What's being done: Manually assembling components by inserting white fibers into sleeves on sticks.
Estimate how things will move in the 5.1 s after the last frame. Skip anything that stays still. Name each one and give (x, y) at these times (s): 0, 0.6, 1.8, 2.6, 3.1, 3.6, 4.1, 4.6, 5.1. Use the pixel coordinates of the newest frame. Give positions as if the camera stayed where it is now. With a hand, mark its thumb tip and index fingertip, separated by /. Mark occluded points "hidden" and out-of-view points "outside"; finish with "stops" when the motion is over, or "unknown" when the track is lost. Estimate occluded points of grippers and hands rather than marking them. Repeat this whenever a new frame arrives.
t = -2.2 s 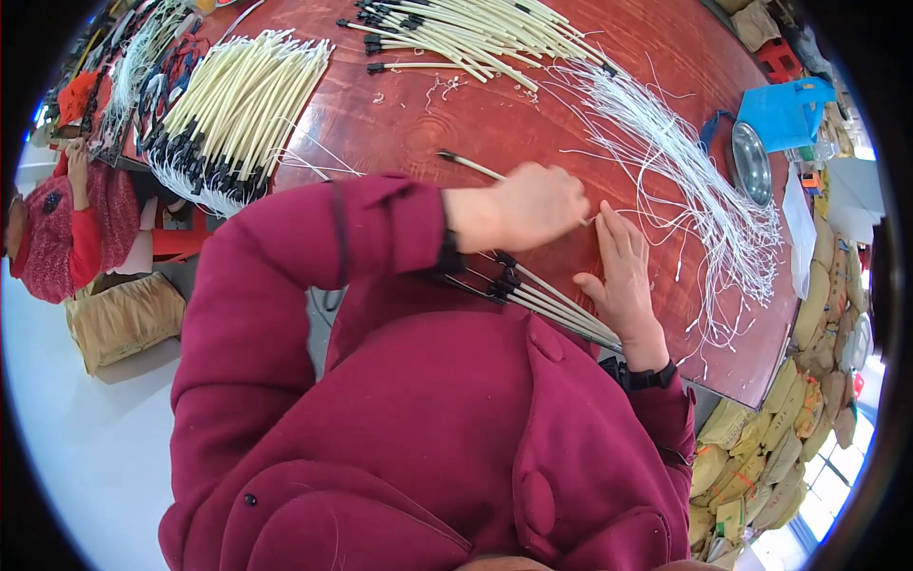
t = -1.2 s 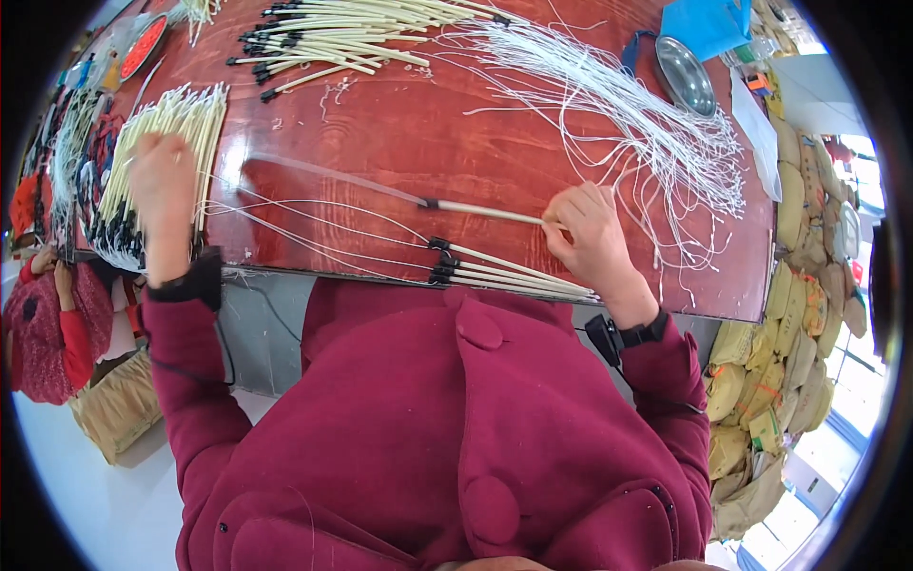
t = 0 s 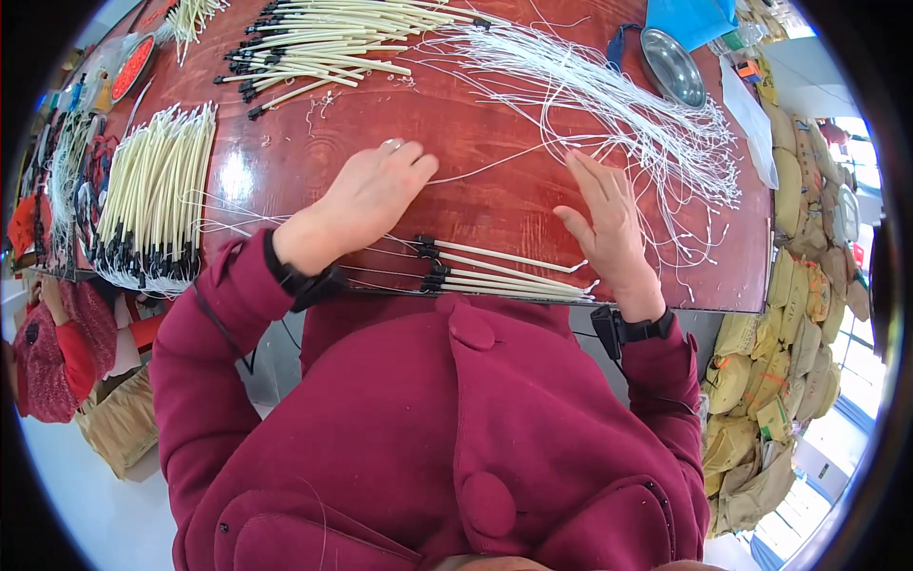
cream stick with black tip: hidden hidden hidden (315, 124) (266, 206) (269, 206) (394, 165) (423, 165) (454, 187)
white fiber string: (521, 154) (502, 152) (476, 173) (475, 171) (462, 171) (460, 171) (504, 174) (516, 177) (317, 154)
left hand: (415, 179)/(414, 173) (379, 200)/(382, 195) (360, 118)/(356, 103) (374, 134)/(389, 118) (311, 192)/(319, 177) (314, 190)/(322, 176) (452, 182)/(452, 177) (352, 183)/(342, 146) (224, 134)/(218, 142)
right hand: (556, 212)/(571, 157) (560, 189)/(575, 135) (538, 240)/(555, 180) (541, 233)/(554, 178) (538, 230)/(554, 178) (536, 228)/(554, 176) (516, 236)/(534, 174) (514, 205)/(512, 149) (526, 196)/(529, 192)

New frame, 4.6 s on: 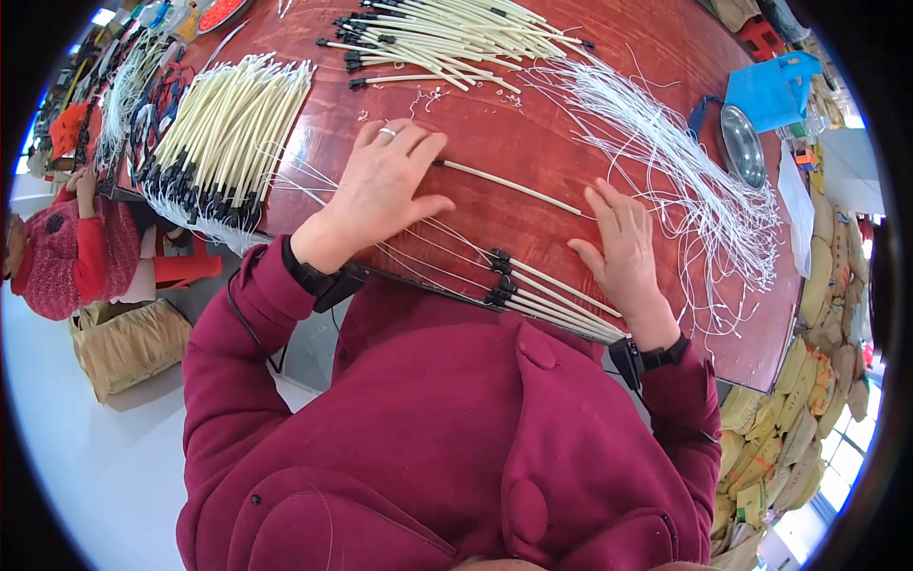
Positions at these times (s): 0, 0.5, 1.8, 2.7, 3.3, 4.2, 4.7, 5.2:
cream stick with black tip: (511, 184) (529, 211) (560, 280) stops
white fiber string: (588, 217) (407, 143) (345, 170) hidden hidden hidden hidden hidden
white fiber string: hidden hidden hidden (623, 221) (626, 223) (565, 195) (557, 192) (571, 199)
left hand: (439, 181)/(441, 144) (316, 96)/(307, 103) (526, 279)/(517, 256) (592, 217)/(600, 210) (596, 228)/(598, 218) (501, 157)/(489, 155) (487, 155)/(478, 154) (492, 173)/(477, 175)
right hand: (579, 242)/(591, 190) (592, 236)/(596, 233) (611, 242)/(625, 209) (596, 266)/(604, 238) (610, 262)/(608, 238) (606, 263)/(614, 231) (607, 259)/(617, 229) (627, 259)/(634, 224)

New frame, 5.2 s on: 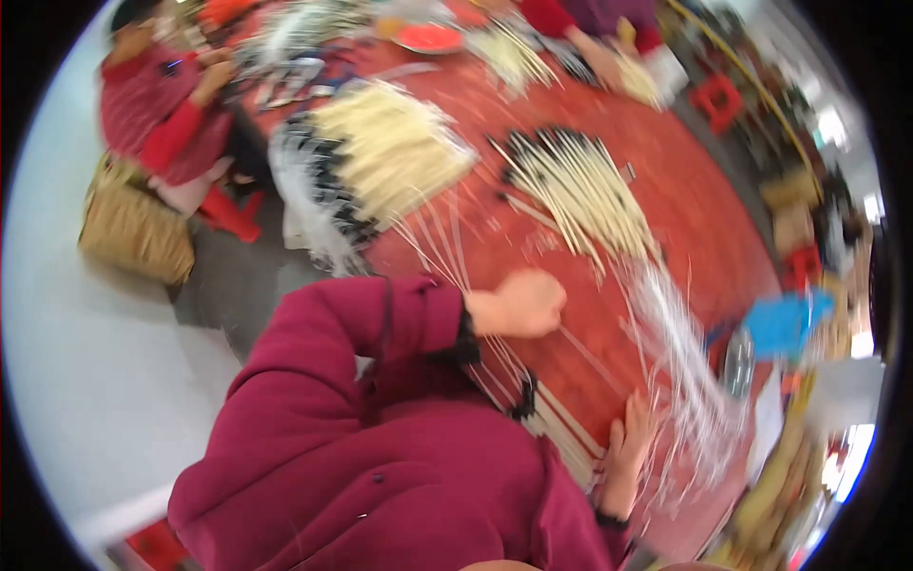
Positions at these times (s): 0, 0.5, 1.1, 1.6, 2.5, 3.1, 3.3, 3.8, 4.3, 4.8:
cream stick with black tip: hidden hidden (525, 183) (501, 236) (485, 265) (568, 330) (579, 333) (566, 329) (563, 401) (565, 410)
white fiber string: (596, 363) (593, 364) (590, 359) (591, 355) (589, 355) (633, 375) (620, 381) (591, 368) (489, 292) (508, 346)
left hand: (552, 317)/(539, 313) (544, 307)/(538, 296) (545, 204)/(555, 202) (548, 281)/(556, 279) (527, 301)/(536, 296) (591, 383)/(599, 380) (578, 344)/(587, 333) (534, 267)/(539, 261) (436, 179)/(436, 166) (572, 343)/(578, 331)
right hand: (614, 423)/(631, 398) (611, 421)/(630, 398) (613, 420)/(630, 398) (612, 416)/(631, 395) (606, 412)/(628, 394) (582, 409)/(613, 378) (595, 411)/(629, 381) (594, 373)/(600, 366) (595, 436)/(606, 430) (605, 420)/(621, 403)

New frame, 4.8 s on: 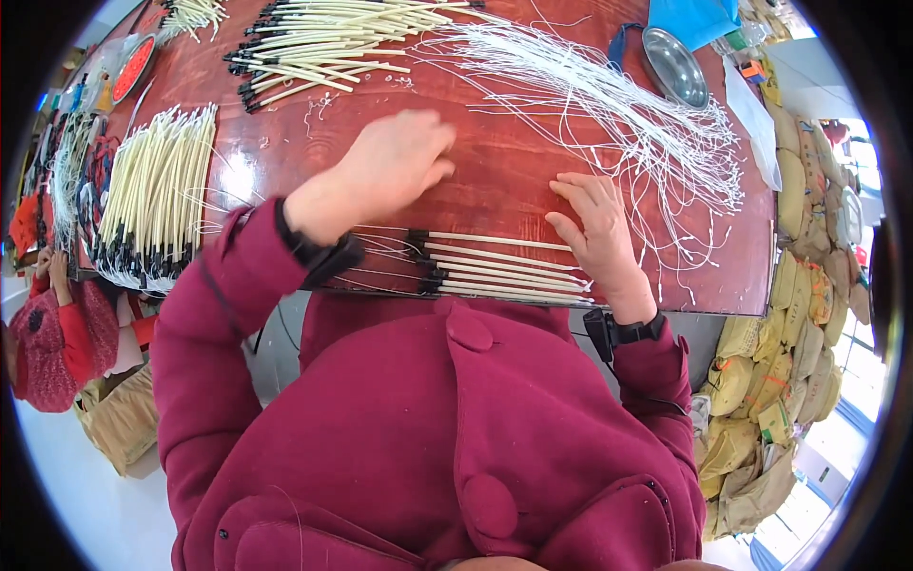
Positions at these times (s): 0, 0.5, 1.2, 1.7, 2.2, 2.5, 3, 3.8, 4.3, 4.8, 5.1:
cream stick with black tip: hidden hidden hidden hidden (312, 77) (284, 101) (276, 189) (287, 188) (423, 151) (420, 151) (423, 173)
white fiber string: hidden (521, 156) (474, 169) (470, 172) (469, 168) (469, 171) (466, 169) (467, 168) (523, 153) (487, 165) (347, 164)
left hand: (440, 169)/(437, 151) (440, 158)/(441, 150) (367, 179)/(371, 176) (338, 96)/(344, 87) (343, 78)/(352, 68) (348, 113)/(362, 97) (330, 181)/(338, 166) (346, 183)/(354, 172) (497, 188)/(495, 181) (346, 148)/(345, 138) (337, 151)/(338, 145)
right hand: (551, 217)/(556, 187) (553, 207)/(560, 163) (548, 210)/(549, 164) (550, 210)/(552, 173) (548, 203)/(552, 171) (555, 203)/(555, 174) (548, 204)/(552, 170) (544, 206)/(550, 171) (516, 219)/(519, 157) (481, 177)/(471, 147) (498, 174)/(500, 170)

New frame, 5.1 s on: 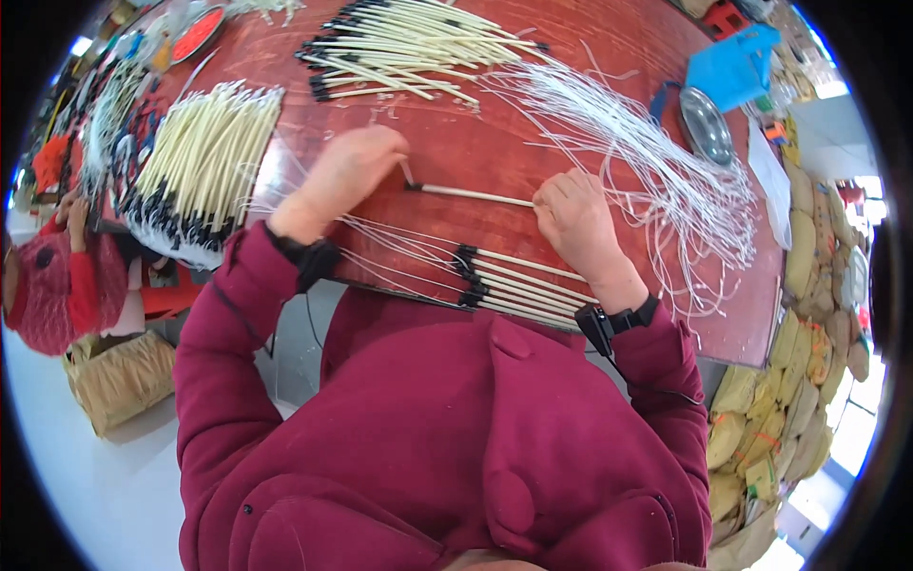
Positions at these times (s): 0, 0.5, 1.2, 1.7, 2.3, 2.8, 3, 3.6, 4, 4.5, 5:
cream stick with black tip: (474, 194) (529, 256) stops
cream stick with black tip: hidden hidden hidden hidden hidden hidden hidden hidden (345, 58) (321, 182) (324, 188)
white fiber string: (407, 171) (378, 205) hidden hidden hidden hidden hidden hidden hidden hidden hidden
white fiber string: hidden hidden (601, 180) (612, 200) (570, 218) (548, 207) (522, 204) (503, 199) stops
left hand: (399, 158)/(401, 153) (297, 160)/(289, 136) (568, 176)/(577, 165) (581, 205)/(591, 201) (521, 212)/(518, 199) (478, 179)/(473, 176) (430, 183)/(424, 181) (392, 89)/(392, 82) (400, 81)/(409, 75) (391, 178)/(393, 171) (394, 187)/(395, 180)
right hand: (543, 206)/(546, 203) (588, 275)/(595, 267) (597, 223)/(614, 190) (590, 256)/(593, 233) (592, 256)/(597, 230) (594, 254)/(599, 227) (592, 248)/(596, 221) stops

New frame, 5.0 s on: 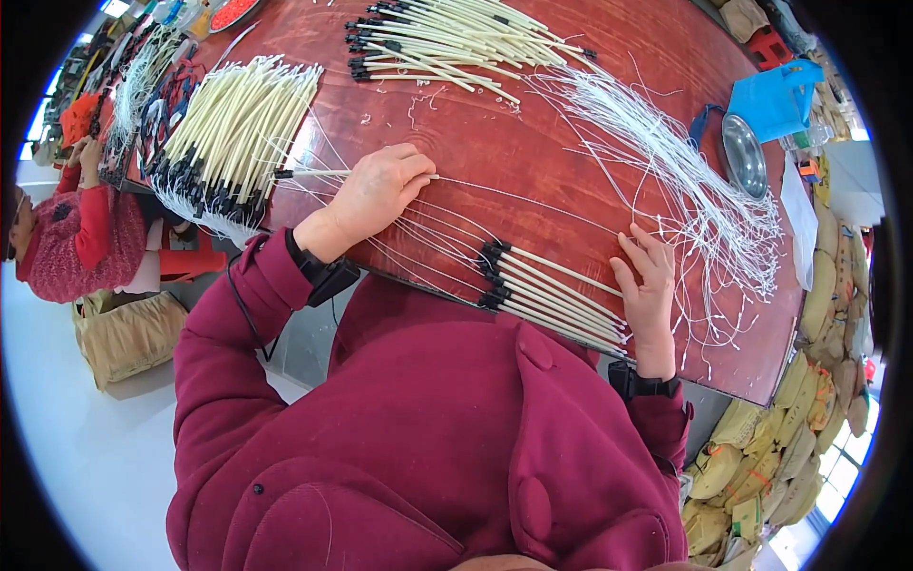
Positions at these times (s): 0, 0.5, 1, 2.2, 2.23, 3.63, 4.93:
cream stick with black tip: (357, 173) (490, 166) (526, 193) (565, 268) stops
white fiber string: (535, 201) (582, 223) (598, 228) (466, 212) stops
white fiber string: hidden hidden hidden (591, 160) (591, 160) (625, 215) (553, 204)
left hand: (427, 179)/(429, 173) (547, 208)/(545, 207) (480, 154)/(473, 130) (530, 165)/(536, 147) (550, 172)/(558, 157) (594, 202)/(600, 197) (452, 167)/(438, 162)
right hand: (617, 261)/(622, 237) (591, 263)/(598, 226) (589, 242)/(600, 202) (607, 260)/(614, 229) (608, 259)/(614, 228) (626, 256)/(648, 217) (622, 289)/(636, 237)

